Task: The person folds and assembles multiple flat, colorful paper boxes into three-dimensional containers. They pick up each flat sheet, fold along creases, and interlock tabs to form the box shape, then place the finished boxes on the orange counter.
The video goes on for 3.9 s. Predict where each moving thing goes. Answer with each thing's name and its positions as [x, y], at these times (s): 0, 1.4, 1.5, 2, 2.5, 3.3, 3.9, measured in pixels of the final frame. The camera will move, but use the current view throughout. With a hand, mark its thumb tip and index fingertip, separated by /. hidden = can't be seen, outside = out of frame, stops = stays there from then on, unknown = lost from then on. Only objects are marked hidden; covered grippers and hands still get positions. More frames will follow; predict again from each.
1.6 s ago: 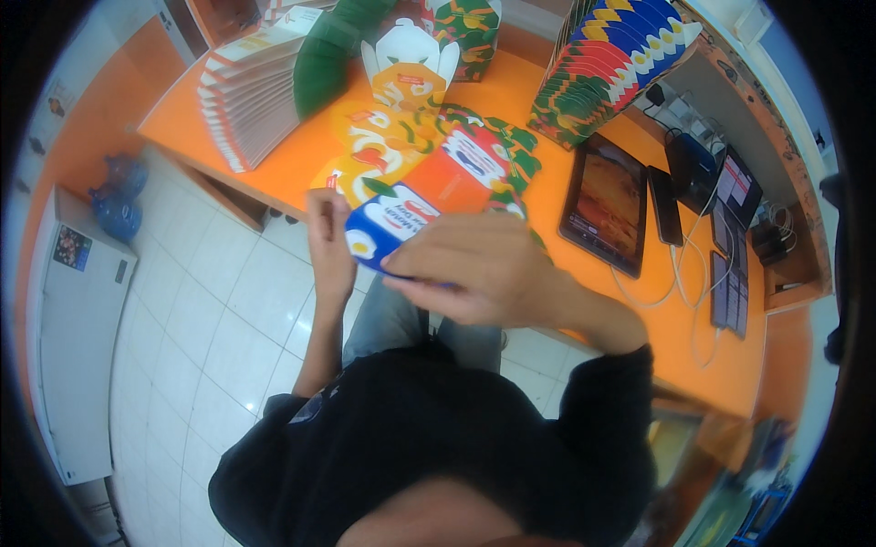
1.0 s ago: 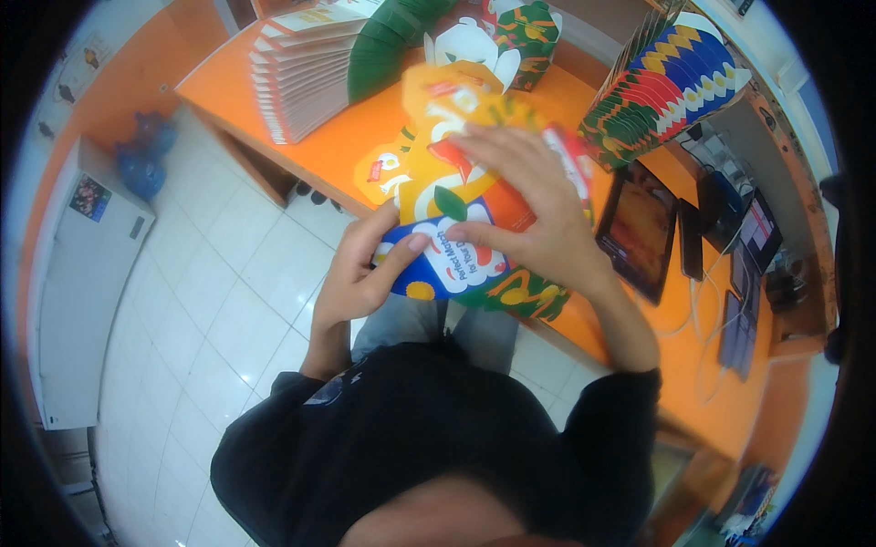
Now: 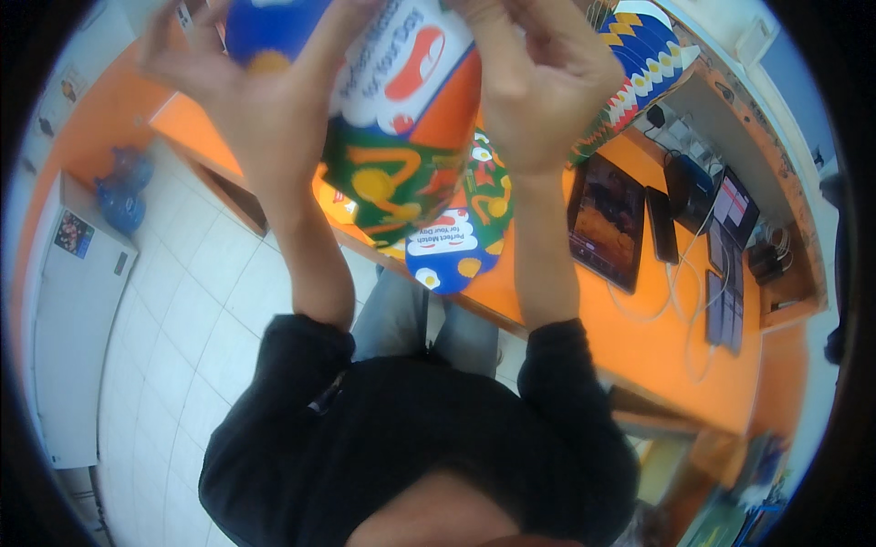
colorful printed paper box: [383, 89] [330, 111] [313, 111] [198, 145] [209, 135] [253, 104] [225, 95]
left hand: [341, 15]/[223, 4] [184, 264]/[268, 114] [214, 206]/[260, 122] [277, 219]/[227, 185] [322, 204]/[258, 161] [258, 195]/[224, 144] [274, 197]/[241, 155]
right hand: outside [398, 199]/[423, 156] [383, 203]/[411, 164] [316, 171]/[342, 137] [360, 141]/[395, 57] [363, 195]/[363, 154] [341, 172]/[375, 152]

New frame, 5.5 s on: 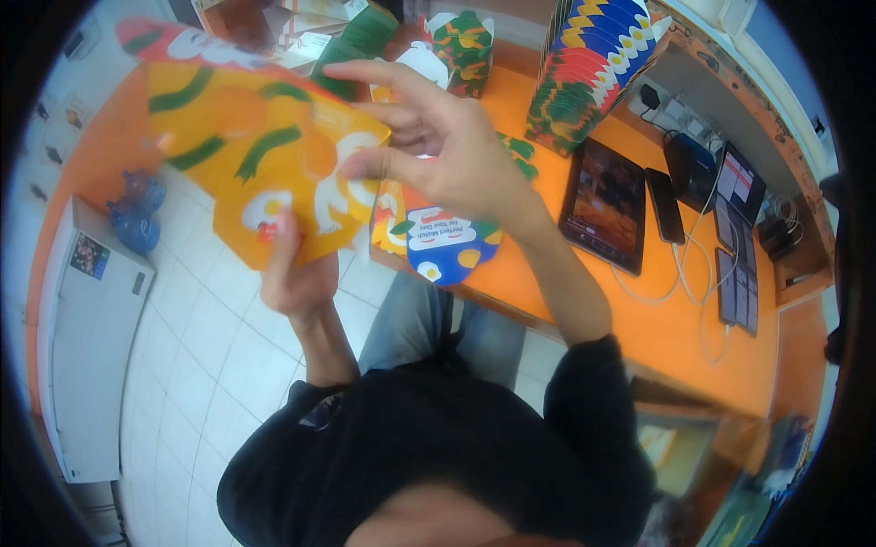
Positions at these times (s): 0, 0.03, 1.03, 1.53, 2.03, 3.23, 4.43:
colorful printed paper box: [267, 144] [260, 142] [351, 221] [364, 201] [351, 208] [388, 227] [344, 221]
left hand: [266, 228]/[264, 172] [259, 234]/[258, 174] [327, 289]/[346, 203] [338, 225]/[338, 191] [305, 195]/[294, 168] [326, 185]/[372, 175] [291, 191]/[291, 174]
right hand: [351, 187]/[336, 79] [348, 191]/[333, 78] [379, 199]/[347, 76] [363, 181]/[335, 128] [366, 163]/[341, 140] [360, 192]/[376, 175] [350, 163]/[328, 130]

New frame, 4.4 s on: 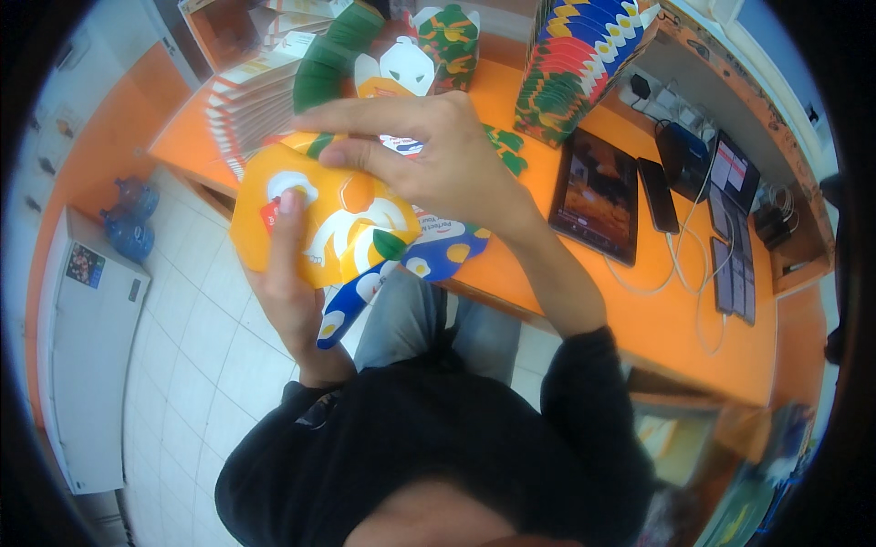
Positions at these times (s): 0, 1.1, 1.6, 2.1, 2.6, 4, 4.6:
colorful printed paper box: [328, 219] [324, 215] [334, 178] [365, 173] [363, 209] [297, 156] [302, 130]
left hand: [274, 191]/[275, 174] [318, 229]/[285, 164] [337, 211]/[334, 166] [387, 258]/[375, 174] [363, 276]/[357, 190] [322, 208]/[310, 160] [322, 192]/[289, 147]
right hand: [333, 160]/[309, 129] [343, 198]/[308, 146] [374, 188]/[346, 141] [389, 174]/[359, 47] [376, 176]/[355, 140] [375, 178]/[383, 149] [364, 191]/[381, 74]

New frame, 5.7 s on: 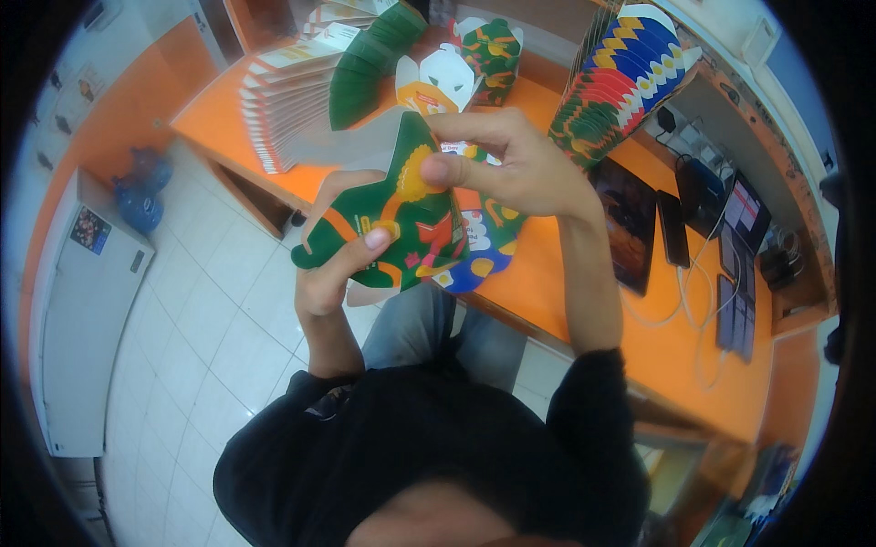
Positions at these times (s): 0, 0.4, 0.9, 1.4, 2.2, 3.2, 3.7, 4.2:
colorful printed paper box: [390, 205] [382, 202] [394, 212] [405, 241] [374, 201] [374, 198] [369, 214] [380, 215]
left hand: [377, 233]/[377, 182] [330, 172]/[343, 157] [365, 187]/[368, 163] [349, 178]/[372, 161] [372, 196]/[365, 171] [354, 184]/[340, 159] [378, 248]/[343, 225] [350, 194]/[332, 166]
right hand: [424, 181]/[403, 143] [408, 149]/[389, 117] [426, 141]/[393, 127] [425, 172]/[400, 184] [409, 161]/[391, 131] [393, 147]/[369, 89] [419, 203]/[382, 143] [382, 178]/[362, 134]

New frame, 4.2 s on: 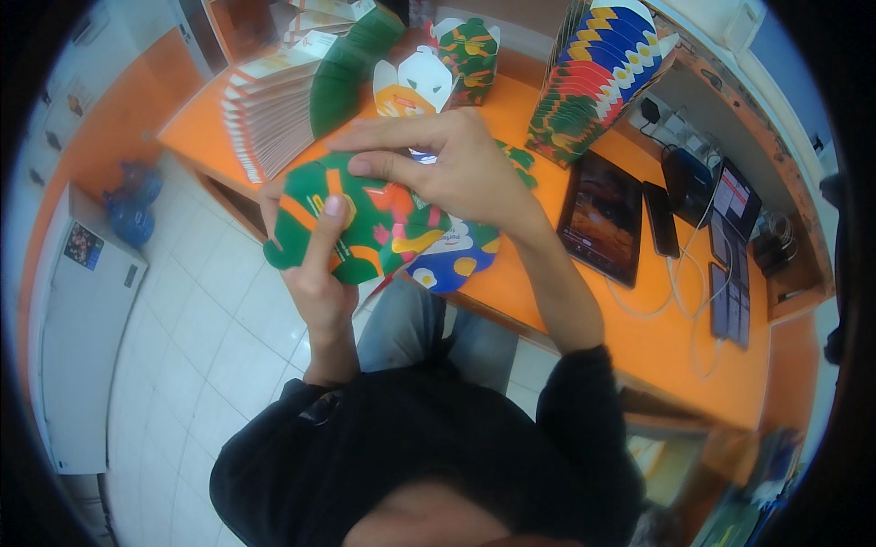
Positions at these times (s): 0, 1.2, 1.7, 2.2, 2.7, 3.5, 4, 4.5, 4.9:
colorful printed paper box: [356, 219] [318, 225] [313, 206] [336, 140] [274, 167] [391, 35] [394, 67] stops
colorful printed paper box: [449, 205] [449, 205] [449, 205] [449, 205] [449, 205] [449, 205] [449, 205] [424, 215] [366, 243]
left hand: [325, 200]/[308, 173] [229, 259]/[255, 192] [223, 221]/[244, 169] [222, 263]/[244, 174] [298, 295]/[231, 179] [345, 194]/[305, 143] [359, 211]/[334, 179] [344, 182]/[324, 148] [317, 243]/[308, 157]
right hand: [355, 183]/[334, 141] [341, 226]/[322, 128] [348, 271]/[304, 124] [367, 209]/[379, 51] [346, 269]/[367, 114] [393, 102]/[466, 41] [431, 143]/[441, 123] [402, 190]/[380, 131] [417, 161]/[406, 127]

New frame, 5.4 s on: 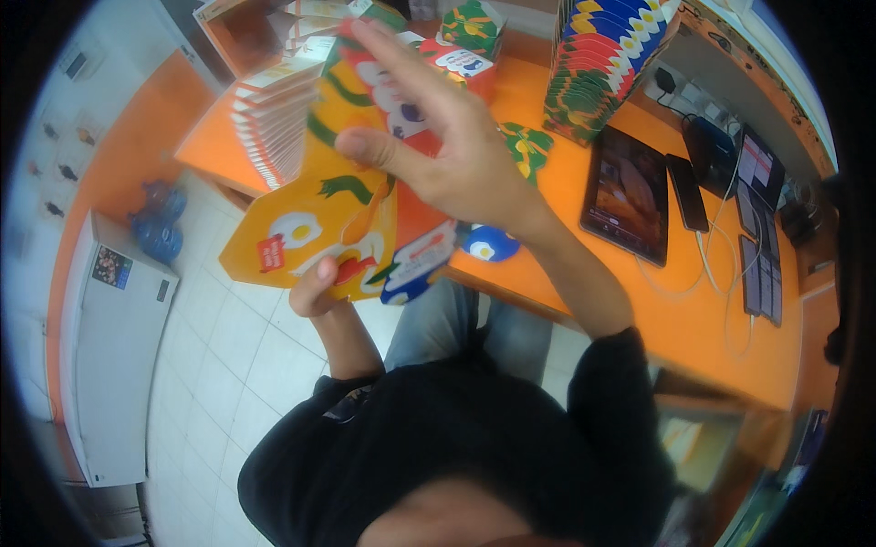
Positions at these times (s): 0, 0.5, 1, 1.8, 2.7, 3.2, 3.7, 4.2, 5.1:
colorful printed paper box: [376, 198] [321, 190] [321, 233] [372, 218] [312, 213] [308, 225] [322, 206] [321, 206] [352, 191]
left hand: [310, 283]/[310, 200] [320, 300]/[270, 270] [283, 278]/[279, 207] [323, 244]/[342, 200] [355, 233]/[323, 190] [341, 251]/[311, 203] [344, 221]/[333, 178] [319, 216]/[303, 183] [337, 219]/[326, 172]
right hand: [346, 148]/[351, 42] [341, 227]/[306, 99] [348, 204]/[314, 168] [372, 169]/[349, 174] [341, 169]/[320, 125] [355, 165]/[332, 132] [380, 139]/[362, 116] [347, 157]/[329, 97] [399, 150]/[401, 121]

